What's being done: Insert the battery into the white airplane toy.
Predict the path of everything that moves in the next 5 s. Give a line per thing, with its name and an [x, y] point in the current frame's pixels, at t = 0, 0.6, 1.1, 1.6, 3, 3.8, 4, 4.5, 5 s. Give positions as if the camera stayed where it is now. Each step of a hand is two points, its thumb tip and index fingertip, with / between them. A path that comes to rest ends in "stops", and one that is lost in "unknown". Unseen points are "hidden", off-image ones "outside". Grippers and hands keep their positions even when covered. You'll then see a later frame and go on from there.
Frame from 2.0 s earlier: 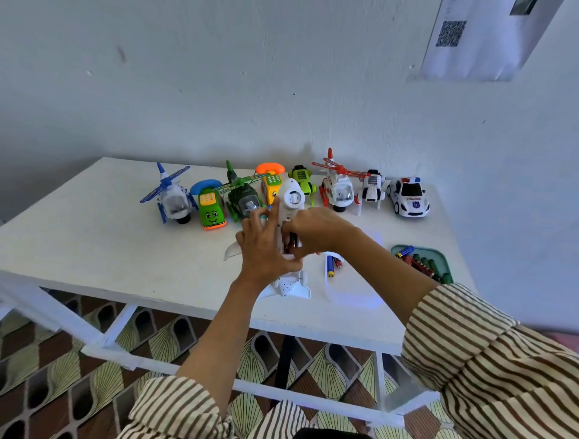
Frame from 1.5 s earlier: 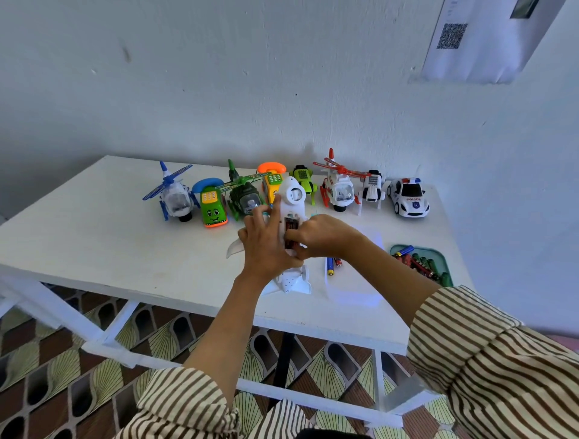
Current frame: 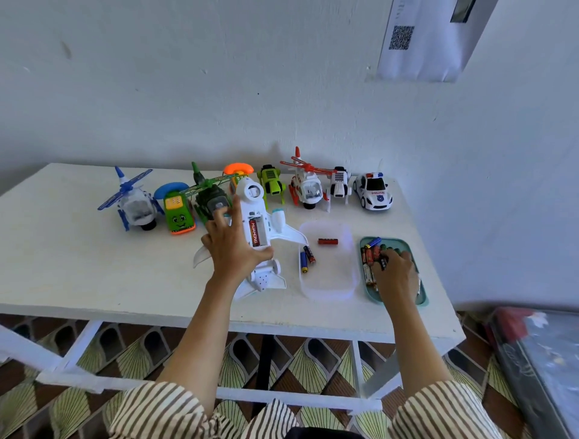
white toy airplane: [257, 234] [175, 228] [149, 229] [149, 229] [159, 227] [158, 228] [153, 229] [210, 234] [271, 232]
red-handled screwdriver: hidden [259, 249] [246, 229] [140, 206] [234, 221] [253, 253] [253, 253] [253, 253] hidden
red battery with white lettering: [255, 233] [171, 227] [147, 228] [148, 228] [158, 224] [158, 227] [154, 229] [267, 211] [382, 265]
left hand: [272, 248]/[236, 197] [191, 243]/[145, 191] [165, 243]/[126, 194] [159, 244]/[128, 193] [172, 242]/[137, 191] [172, 240]/[136, 191] [168, 239]/[132, 193] [223, 250]/[193, 194] [282, 249]/[252, 197]
right hand: [379, 263]/[384, 256] [273, 260]/[253, 247] [249, 239]/[240, 228] [136, 203]/[135, 196] [238, 232]/[228, 223] [174, 225]/[167, 206] [158, 229]/[154, 223] [276, 213]/[279, 209] [386, 271]/[387, 265]

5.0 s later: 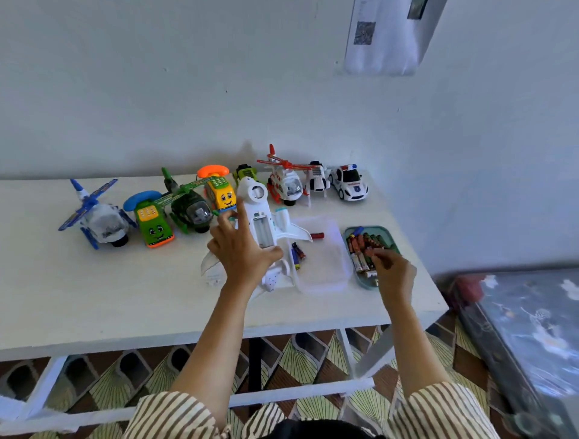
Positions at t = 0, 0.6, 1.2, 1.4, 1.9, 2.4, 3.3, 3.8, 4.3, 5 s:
blue battery: [296, 259] [296, 259] [296, 259] [302, 262] [316, 252] [263, 234] [263, 239] [266, 241] [262, 238] [257, 239]
left hand: [277, 249]/[240, 201] [281, 247]/[239, 200] [281, 249]/[240, 198] [279, 248]/[238, 199] [282, 246]/[236, 200] [278, 249]/[236, 200] [278, 250]/[234, 205] [282, 254]/[241, 203] [280, 251]/[235, 205] [274, 250]/[228, 205]
right hand: [376, 257]/[376, 252] [353, 245]/[351, 243] [299, 273]/[298, 253] [300, 271]/[295, 255] [317, 243]/[311, 243] [264, 227]/[268, 227] [253, 227]/[267, 203] [257, 229]/[271, 210] [263, 227]/[269, 213] [315, 248]/[312, 247]

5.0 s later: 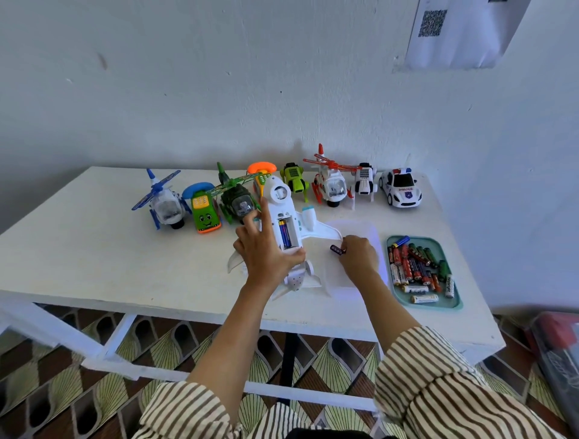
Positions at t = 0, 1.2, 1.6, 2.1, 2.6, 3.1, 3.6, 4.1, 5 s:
white toy airplane: [288, 234] [290, 229] [291, 230] [283, 230] [283, 229] [284, 231] [287, 232] [271, 226] [185, 221]
black and red battery: [337, 250] [291, 228] [293, 228] [285, 228] [284, 228] [281, 226] [277, 224] [273, 223] [182, 217]
red battery: [354, 239] [354, 239] [354, 239] [346, 239] [345, 221] [284, 227] [286, 230] [264, 224] [165, 217]
left hand: [303, 248]/[262, 200] [302, 241]/[265, 197] [308, 241]/[266, 196] [299, 241]/[258, 199] [298, 241]/[256, 200] [301, 242]/[260, 199] [301, 240]/[264, 194] [288, 239]/[245, 189] [195, 234]/[169, 187]
right hand: [349, 252]/[347, 251] [287, 242]/[298, 198] [296, 237]/[300, 196] [353, 245]/[350, 239] [346, 227]/[345, 219] [285, 221]/[288, 215] [292, 227]/[289, 228] [297, 203]/[289, 201] [251, 272]/[253, 271]

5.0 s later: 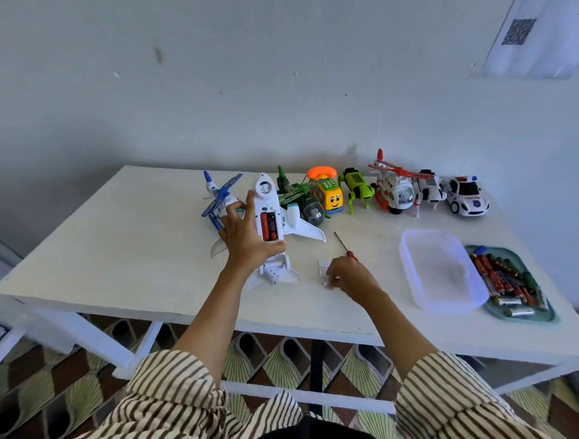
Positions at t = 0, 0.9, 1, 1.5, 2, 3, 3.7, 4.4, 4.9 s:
white battery cover: [325, 271] [266, 229] [267, 231] [272, 229] [277, 231] [273, 232] [277, 234] [271, 228] [272, 225]
left hand: [281, 244]/[253, 193] [278, 246]/[251, 196] [279, 247]/[252, 197] [282, 248]/[256, 197] [287, 249]/[260, 196] [282, 250]/[252, 199] [287, 255]/[258, 199] [286, 248]/[252, 196] [286, 245]/[253, 195]
right hand: [330, 282]/[330, 281] [278, 211]/[272, 212] [277, 213]/[270, 214] [278, 215]/[274, 214] [272, 218]/[291, 191] [274, 220]/[279, 216] [279, 217]/[287, 212] [308, 212]/[312, 198] [352, 255]/[356, 248]

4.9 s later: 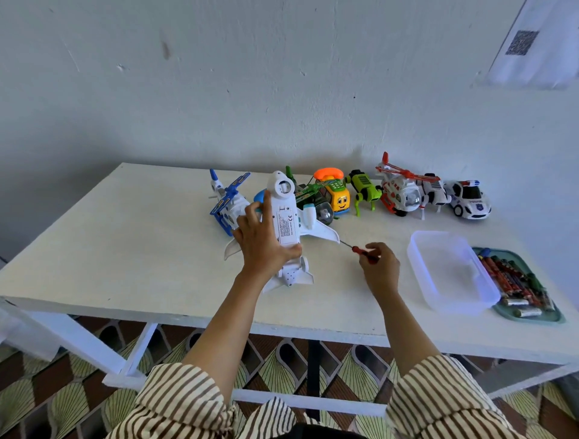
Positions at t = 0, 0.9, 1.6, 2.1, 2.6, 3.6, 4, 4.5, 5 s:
red-handled screwdriver: [361, 252] [309, 198] [316, 198] [316, 197] [315, 196] [318, 196] [321, 195] [311, 193] [300, 193]
right hand: [363, 256]/[367, 249] [310, 191]/[315, 188] [323, 188]/[328, 189] [335, 184]/[332, 183] [325, 190]/[322, 184] [336, 182]/[333, 185] [336, 189]/[328, 182] [318, 196]/[318, 179] [306, 191]/[314, 179]

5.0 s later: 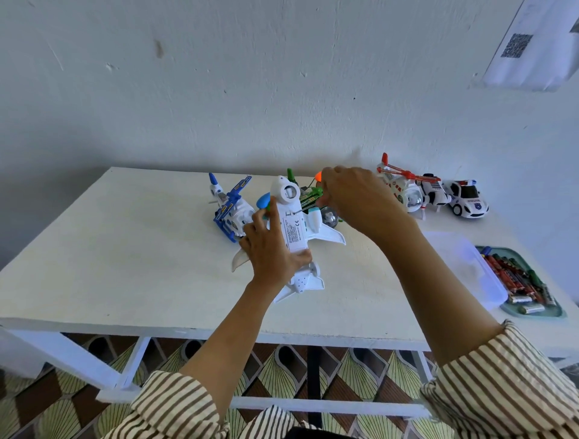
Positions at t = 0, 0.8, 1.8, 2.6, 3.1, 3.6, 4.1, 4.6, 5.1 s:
white toy airplane: [295, 234] [297, 234] [303, 234] [298, 233] [302, 234] [312, 235] [315, 235] [309, 234] [309, 234]
red-handled screwdriver: [321, 201] [330, 198] [337, 201] [328, 201] [336, 193] [349, 204] [354, 200] [347, 203] [348, 202]
white battery cover: [294, 230] [296, 230] [303, 232] [297, 230] [301, 230] [313, 233] [316, 232] [308, 231] [309, 231]
left hand: [307, 251]/[270, 201] [310, 254]/[275, 201] [313, 254]/[281, 203] [310, 251]/[274, 202] [315, 254]/[280, 203] [321, 260]/[293, 206] [325, 259]/[297, 205] [318, 256]/[288, 203] [321, 259]/[288, 203]
right hand: [320, 197]/[328, 184] [342, 196]/[335, 189] [339, 199]/[337, 183] [328, 189]/[336, 190] [337, 193]/[335, 183] [353, 184]/[363, 192] [353, 189]/[366, 188] [351, 199]/[355, 195] [353, 201]/[352, 194]

